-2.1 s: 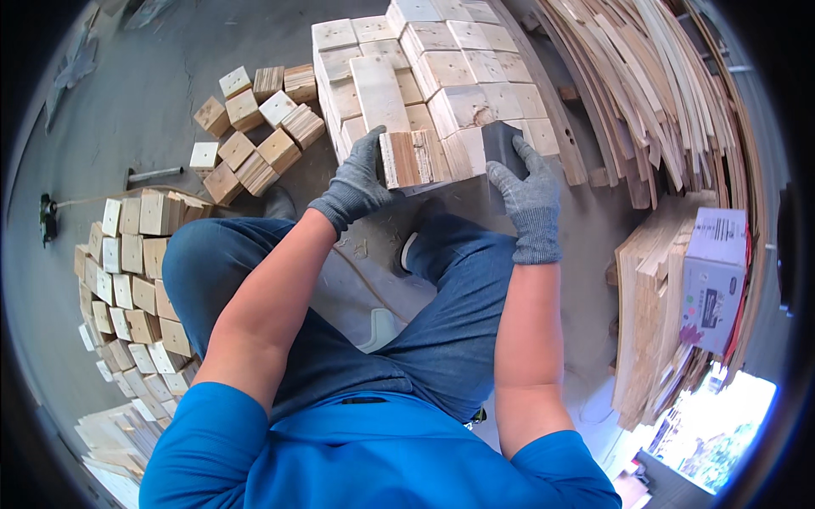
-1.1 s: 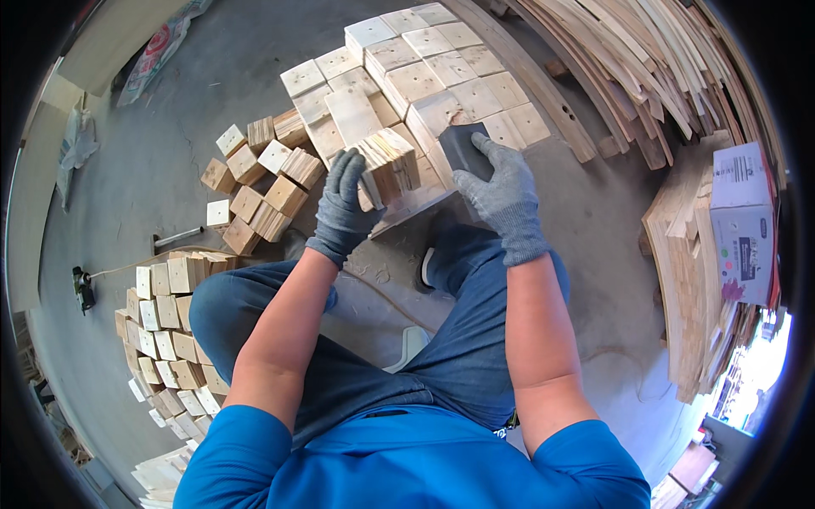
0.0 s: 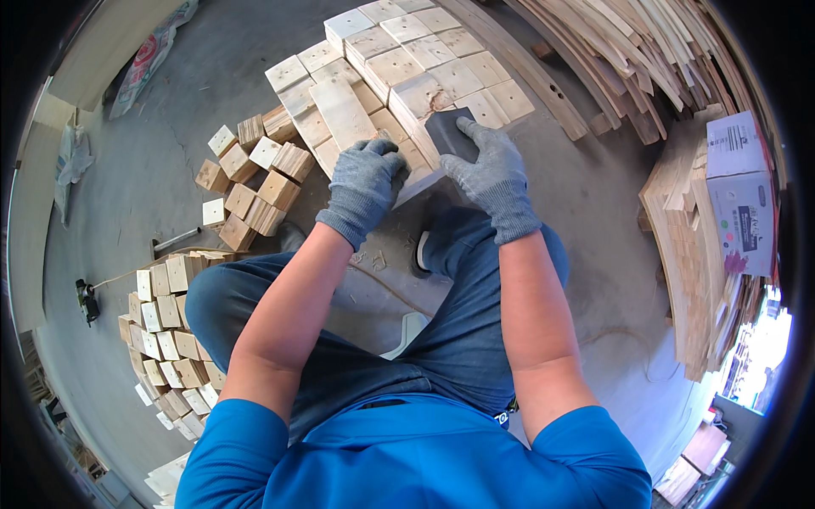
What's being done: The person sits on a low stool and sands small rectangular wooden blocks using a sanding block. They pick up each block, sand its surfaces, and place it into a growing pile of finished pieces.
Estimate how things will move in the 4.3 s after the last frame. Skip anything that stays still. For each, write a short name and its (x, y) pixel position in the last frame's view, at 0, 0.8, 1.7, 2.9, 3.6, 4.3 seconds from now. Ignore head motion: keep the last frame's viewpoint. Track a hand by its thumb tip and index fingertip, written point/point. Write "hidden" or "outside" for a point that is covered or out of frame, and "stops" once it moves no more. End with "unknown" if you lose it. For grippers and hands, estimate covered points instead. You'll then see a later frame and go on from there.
black sanding block: (451, 135) (443, 137) (445, 139) (418, 153) (395, 109) (389, 97)
left hand: (403, 174)/(401, 164) (403, 165)/(398, 154) (381, 132)/(369, 139) (380, 205)/(332, 150) (401, 189)/(362, 147) (404, 188)/(363, 146)
right hand: (447, 160)/(466, 123) (442, 162)/(458, 125) (440, 165)/(457, 127) (413, 186)/(425, 139) (385, 133)/(399, 100) (384, 120)/(397, 89)

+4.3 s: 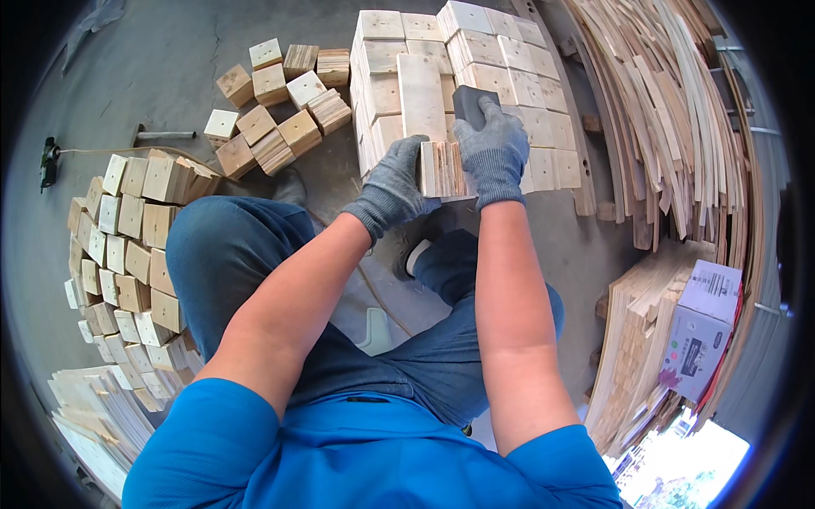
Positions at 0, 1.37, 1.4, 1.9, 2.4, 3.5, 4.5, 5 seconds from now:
black sanding block: (475, 109) (459, 158) (463, 143) (443, 196) (457, 108) (462, 196) (540, 179) (531, 177)
layered plywood block: (442, 169) (433, 169) (433, 169) (444, 159) (438, 171) (442, 164) (442, 167) (437, 149)
left hand: (444, 198)/(425, 140) (439, 193)/(423, 141) (441, 195)/(424, 140) (436, 192)/(423, 142) (446, 201)/(426, 139) (440, 192)/(423, 141) (427, 201)/(422, 139) (403, 176)/(430, 139)
right hand: (459, 128)/(484, 105) (443, 175)/(470, 143) (448, 161)/(475, 132) (424, 216)/(455, 181) (439, 127)/(466, 101) (443, 214)/(474, 180) (525, 195)/(552, 176) (516, 195)/(546, 173)

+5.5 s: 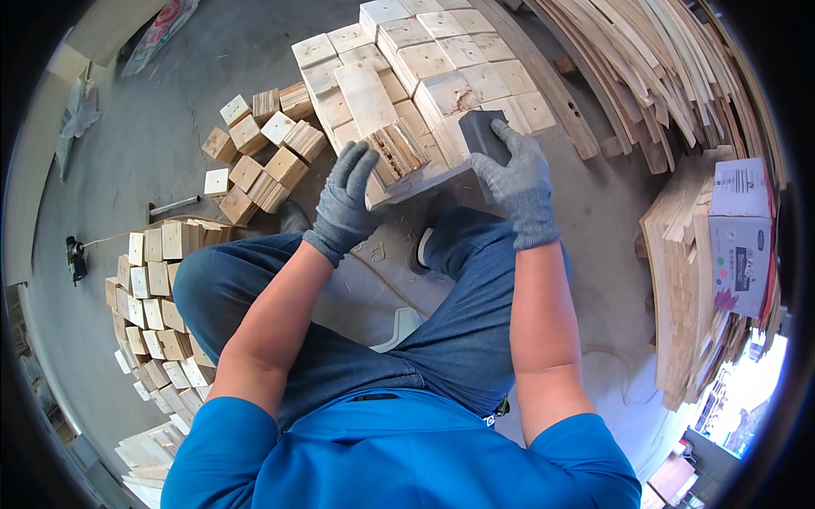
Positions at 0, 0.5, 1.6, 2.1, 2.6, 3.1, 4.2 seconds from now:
black sanding block: (484, 137) (432, 164) (431, 135) (417, 180) (376, 121) (410, 185) (363, 108)
left hand: (385, 206)/(372, 150) (410, 182)/(370, 139) (410, 182)/(374, 141) (409, 182)/(373, 139) (409, 181)/(386, 147) (408, 180)/(374, 142) (414, 181)/(389, 144)
right hand: (475, 159)/(498, 127) (426, 195)/(442, 153) (419, 158)/(437, 121) (411, 209)/(421, 165) (368, 150)/(381, 109) (400, 210)/(411, 166) (359, 134)/(371, 98)

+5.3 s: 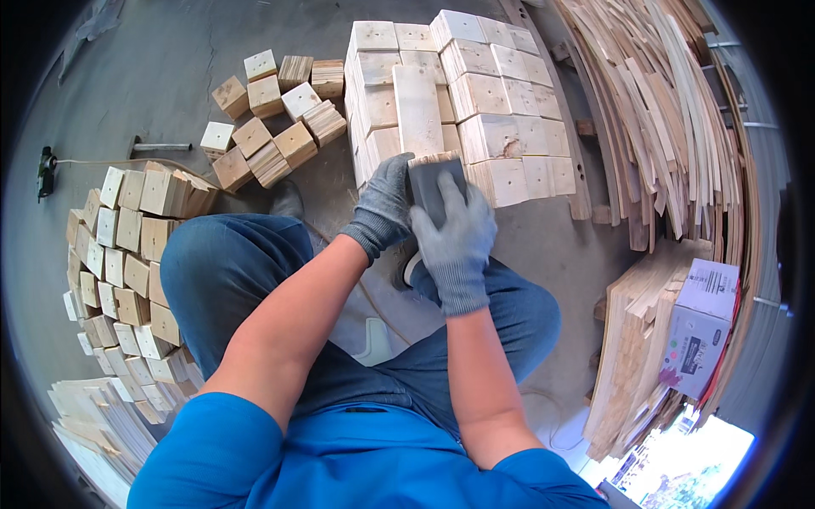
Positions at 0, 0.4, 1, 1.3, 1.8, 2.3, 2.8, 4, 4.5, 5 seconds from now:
black sanding block: (437, 188) (429, 154) (526, 201) (546, 243) (498, 210) (445, 203) (446, 203) (440, 205) stops
layered plywood block: (433, 163) (435, 171) (437, 183) (447, 170) (76, 199) (184, 419) (239, 399) (228, 416) (234, 409) (232, 416)
left hand: (426, 208)/(414, 159) (435, 208)/(422, 159) (442, 209)/(415, 154) (453, 199)/(421, 130) (128, 195)/(91, 160) (200, 414)/(178, 410) (247, 393)/(241, 391) (224, 411)/(232, 412) (232, 402)/(238, 404) (229, 411)/(234, 420)
right hand: (418, 211)/(448, 174) (412, 177)/(439, 142) (507, 216)/(539, 191) (527, 256)/(558, 234) (490, 219)/(515, 185) (438, 213)/(453, 172) (436, 210)/(452, 172) (426, 212)/(439, 177) (431, 217)/(445, 182) (430, 217)/(445, 184)

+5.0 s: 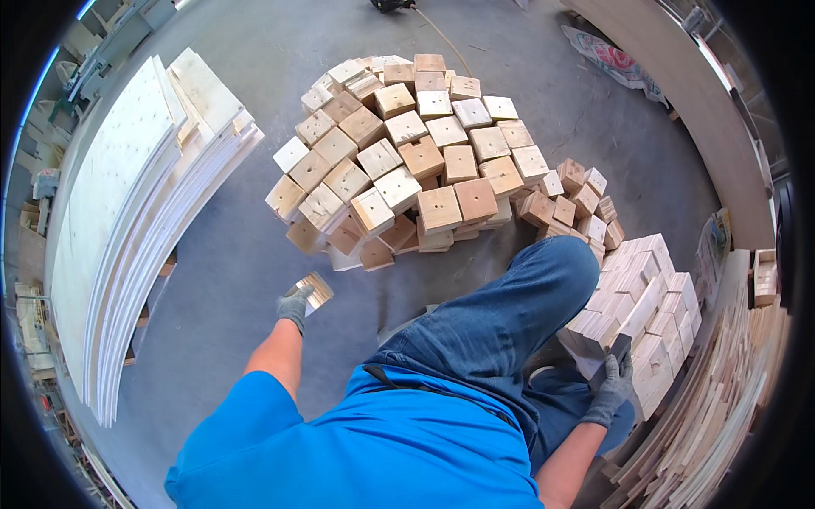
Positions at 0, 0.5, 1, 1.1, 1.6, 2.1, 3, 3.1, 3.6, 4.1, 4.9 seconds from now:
black sanding block: (614, 356) (613, 360) (609, 368) (609, 366) (608, 365) (605, 361) (623, 371) (634, 374) (651, 384) (640, 393) (639, 383)
layered plywood block: (312, 293) (242, 182) (350, 107) (348, 91) (336, 96) (329, 91) (339, 91) stops
left hand: (309, 286)/(291, 292) (250, 181)/(220, 186) (357, 107)/(328, 100) (358, 93)/(332, 90) (345, 87)/(319, 88) (340, 112)/(327, 87) (431, 227)/(433, 207) (443, 226)/(446, 207) (517, 235)/(520, 208) (524, 225)/(537, 191) (520, 215)/(538, 193)
right hand: (611, 356)/(623, 350) (608, 360)/(622, 352) (604, 368)/(618, 362) (603, 369)/(618, 362) (603, 367)/(618, 360) (598, 364)/(615, 356) (622, 370)/(637, 364) (633, 374)/(647, 368) (649, 386)/(659, 382) (640, 393)/(647, 394) (635, 383)/(645, 388)

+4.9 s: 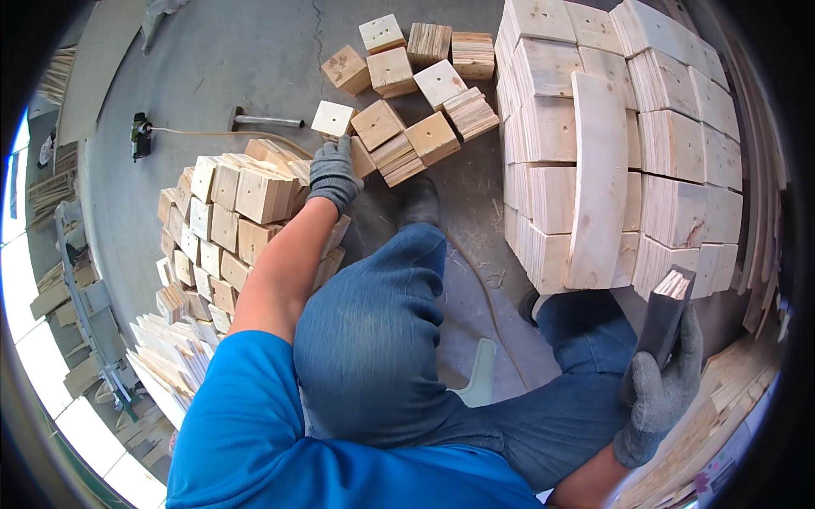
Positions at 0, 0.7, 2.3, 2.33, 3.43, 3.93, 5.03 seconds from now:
black sanding block: (662, 324) (652, 334) (640, 319) (636, 317) (675, 308) (652, 328) (661, 320)
layered plywood block: (357, 158) (333, 148) (602, 212) (602, 214) (600, 239) (597, 246) (608, 259)
left hand: (355, 178)/(343, 136) (338, 174)/(313, 130) (583, 267)/(572, 157) (585, 266)/(574, 158) (591, 282)/(589, 209) (598, 277)/(593, 228) (616, 291)/(604, 239)
right hand: (640, 357)/(687, 308) (631, 355)/(677, 314) (613, 344)/(660, 309) (610, 342)/(656, 308) (640, 324)/(693, 301) (621, 346)/(666, 325) (623, 340)/(678, 314)

